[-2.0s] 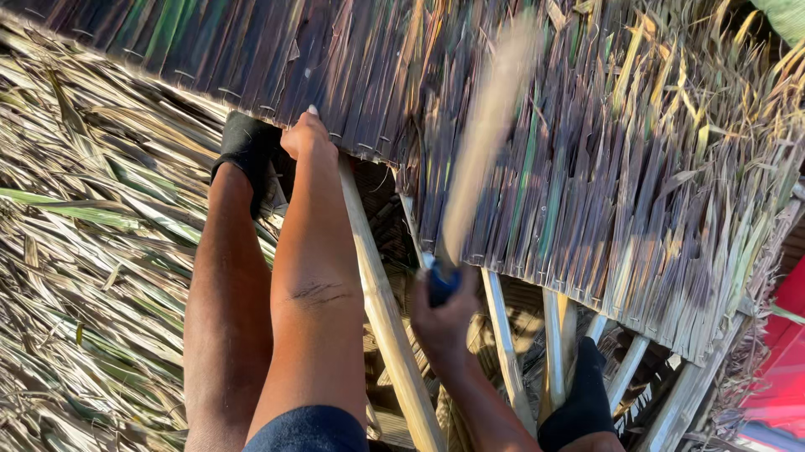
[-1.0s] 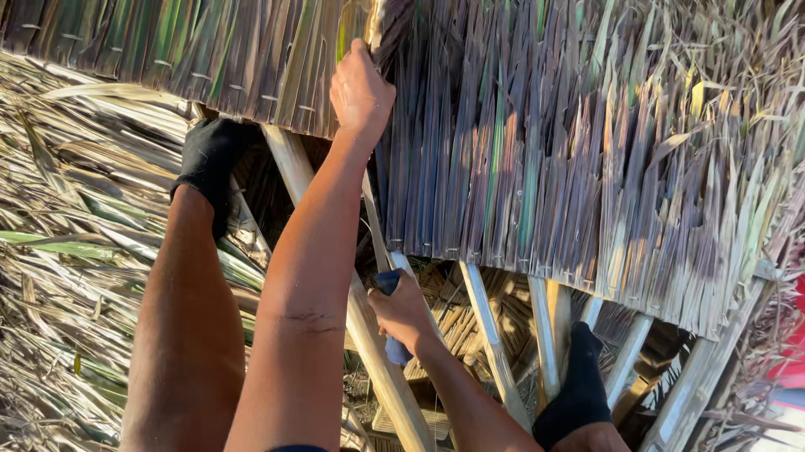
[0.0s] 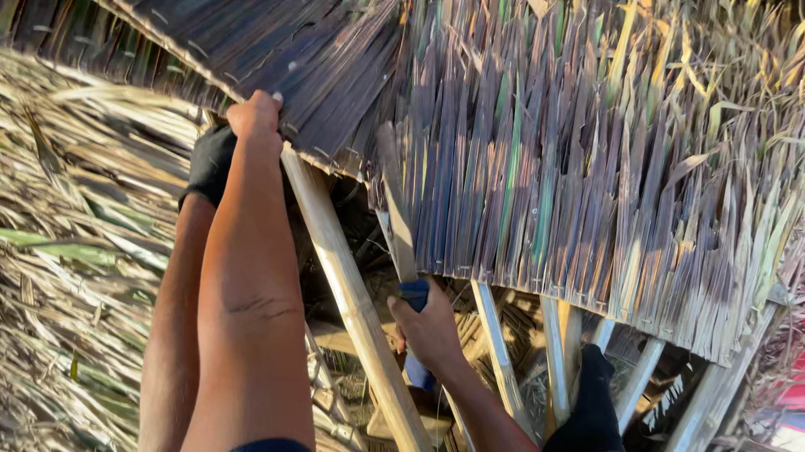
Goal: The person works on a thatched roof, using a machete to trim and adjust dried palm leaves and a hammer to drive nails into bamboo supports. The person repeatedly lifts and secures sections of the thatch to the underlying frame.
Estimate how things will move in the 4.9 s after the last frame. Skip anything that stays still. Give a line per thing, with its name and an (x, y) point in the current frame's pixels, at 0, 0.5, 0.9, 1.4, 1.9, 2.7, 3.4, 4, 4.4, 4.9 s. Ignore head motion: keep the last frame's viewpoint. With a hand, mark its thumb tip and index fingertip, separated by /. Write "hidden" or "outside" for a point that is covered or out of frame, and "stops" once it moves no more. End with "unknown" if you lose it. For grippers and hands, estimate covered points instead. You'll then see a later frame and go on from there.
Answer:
machete with blue handle: (402, 251) (390, 251) (390, 254) (394, 256) (405, 238) (383, 246) (368, 243) (348, 240) (391, 231) (361, 251)
bunch of stitched palm thatch panels: (239, 44) (251, 51) (249, 35) (242, 57) (262, 63) (236, 61) (242, 52) (236, 34) (236, 32) (192, 14)
left hand: (273, 90)/(269, 99) (270, 95)/(256, 105) (254, 75)/(249, 74) (243, 93)/(223, 102) (244, 87)/(234, 99) (239, 97)/(236, 109) (246, 78)/(243, 91) (399, 67)/(395, 34) (406, 43)/(401, 28) outside
right hand: (386, 292)/(394, 286) (384, 307)/(392, 301) (382, 300)/(391, 292) (398, 303)/(412, 294) (401, 310)/(418, 295) (386, 288)/(407, 270) (351, 275)/(362, 275) (334, 287)/(340, 291) (345, 284)/(358, 281) (340, 296)/(346, 294)

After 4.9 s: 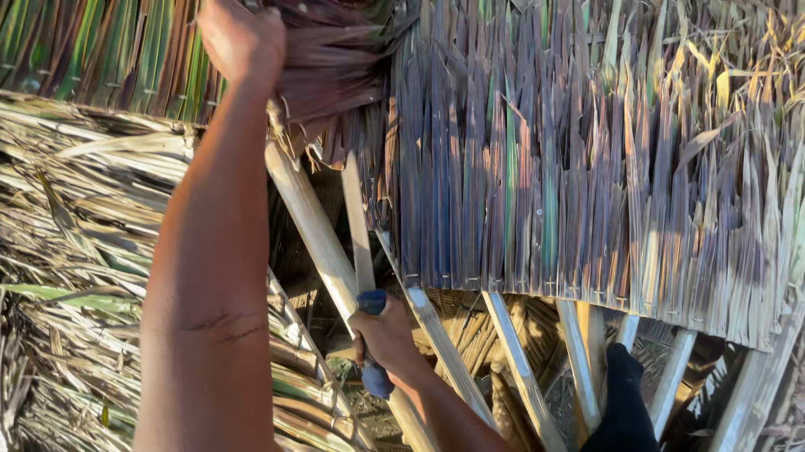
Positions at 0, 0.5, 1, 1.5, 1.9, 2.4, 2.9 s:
machete with blue handle: (364, 266) (400, 204) (395, 226) (427, 189) (458, 86) (396, 169) (420, 165)
bunch of stitched palm thatch panels: (170, 50) (188, 64) (220, 70) (229, 59) (213, 45) (214, 50) (229, 60)
left hand: (264, 0)/(232, 1) (192, 97)/(188, 106) (214, 87)/(213, 107) (214, 81)/(208, 100) (194, 69)/(188, 91) (212, 86)/(209, 104) (225, 90)/(228, 103)
right hand: (346, 313)/(352, 311) (399, 253)/(411, 248) (395, 267)/(406, 254) (469, 217)/(467, 197) (507, 114)/(499, 89) (397, 236)/(413, 222) (371, 256)/(386, 245)

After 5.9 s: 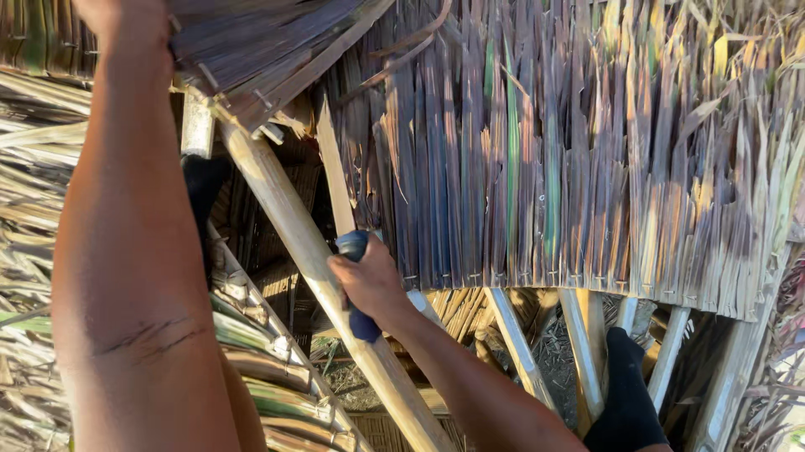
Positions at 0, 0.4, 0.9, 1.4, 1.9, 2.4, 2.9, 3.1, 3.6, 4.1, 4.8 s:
machete with blue handle: (343, 216) (353, 205) (390, 198) (392, 190) (343, 227) (349, 209) (325, 220) (335, 204) (324, 204) stops
bunch of stitched palm thatch panels: (220, 38) (189, 28) (212, 47) (193, 36) outside (117, 22) (123, 25) (122, 12) (183, 28) (128, 14) (174, 20)
left hand: outside (135, 26)/(124, 19) (130, 34)/(109, 40) (128, 31)/(116, 38) (121, 22)/(106, 27) (110, 66)/(87, 79) (107, 50)/(106, 53) (100, 39)/(101, 37) (124, 32)/(113, 48) outside (416, 18)/(402, 16)
right hand: (337, 263)/(351, 252) (347, 251)/(359, 240) (356, 264)/(371, 254) (338, 247)/(354, 239) (339, 272)/(349, 260) (351, 250)/(369, 238) (328, 246)/(348, 231) (334, 247)/(348, 242) (317, 248)/(326, 255) (304, 251)/(312, 255) (309, 246)/(321, 248)

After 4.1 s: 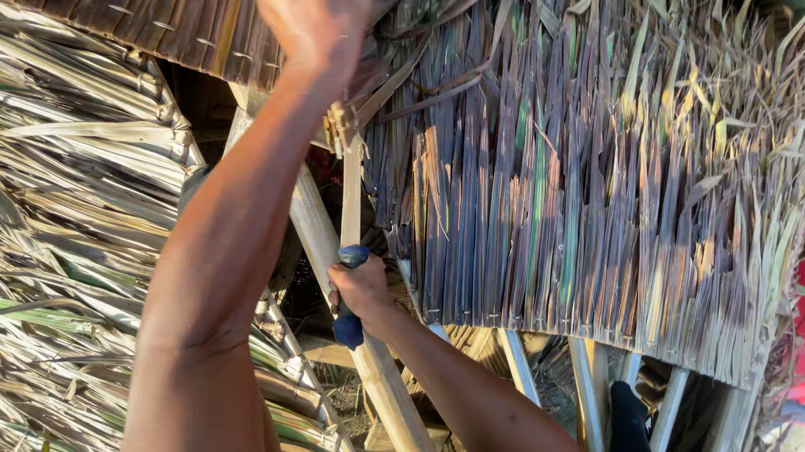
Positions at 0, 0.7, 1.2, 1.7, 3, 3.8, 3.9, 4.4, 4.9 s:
machete with blue handle: (351, 229) (362, 226) (420, 209) (407, 196) outside outside outside (801, 413) (766, 392)
bunch of stitched palm thatch panels: (208, 31) (250, 43) (220, 38) (186, 33) outside outside outside outside outside
left hand: outside/(355, 9) (466, 69)/(454, 65) unknown
right hand: (329, 271)/(337, 275) (344, 268)/(354, 271) (372, 262)/(377, 264) (365, 236)/(370, 239) outside outside outside (758, 433)/(746, 424) outside/(775, 430)

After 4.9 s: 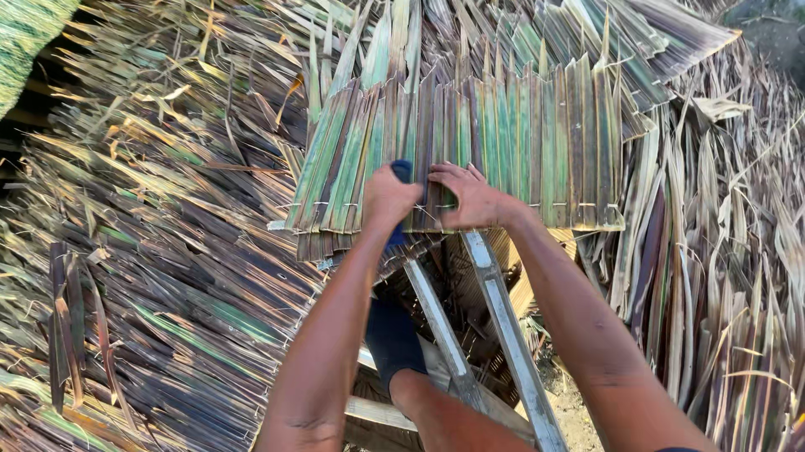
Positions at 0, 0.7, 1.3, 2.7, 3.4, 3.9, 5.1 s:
machete with blue handle: (401, 161) (379, 152) (395, 160) (428, 203) (462, 196) outside outside
bunch of stitched palm thatch panels: (459, 144) (484, 97) (490, 108) (470, 90) (532, 119) outside outside
left hand: (415, 189)/(400, 185) (387, 183)/(375, 176) (394, 200)/(388, 198) (432, 242)/(419, 216) (455, 245)/(448, 239) outside outside
right hand: (440, 231)/(429, 175) (471, 154)/(494, 146) (488, 149)/(493, 153) (479, 135)/(483, 146) (570, 153)/(586, 155) outside outside

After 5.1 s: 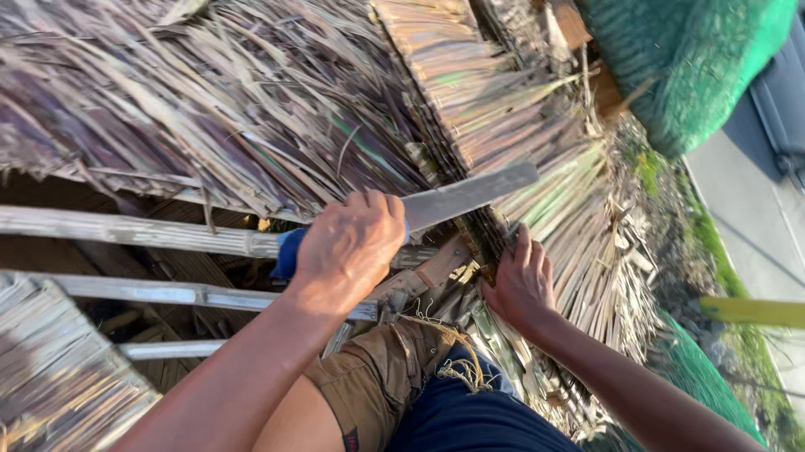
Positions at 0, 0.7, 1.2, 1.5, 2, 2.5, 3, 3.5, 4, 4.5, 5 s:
machete with blue handle: (415, 211) (267, 163) (85, 361) (108, 405) outside (72, 429) (145, 270) (125, 224) (97, 254) outside outside
bunch of stitched palm thatch panels: (509, 163) (425, 105) stops
left hand: (372, 232)/(372, 215) (245, 231)/(227, 212) (127, 349)/(137, 361) (145, 387)/(157, 376) outside/(197, 448) (114, 397)/(125, 383) (182, 284)/(186, 288) (147, 247)/(145, 252) (132, 277)/(134, 286) (45, 262)/(47, 280) (43, 294)/(45, 309)
right hand: (481, 279)/(506, 234) (301, 240)/(301, 230) (170, 380)/(155, 368) (198, 418)/(152, 390) outside (183, 415)/(136, 400) (287, 259)/(240, 222) (289, 258)/(243, 220) (290, 257)/(243, 217) (291, 259)/(241, 221) (293, 263)/(255, 222)

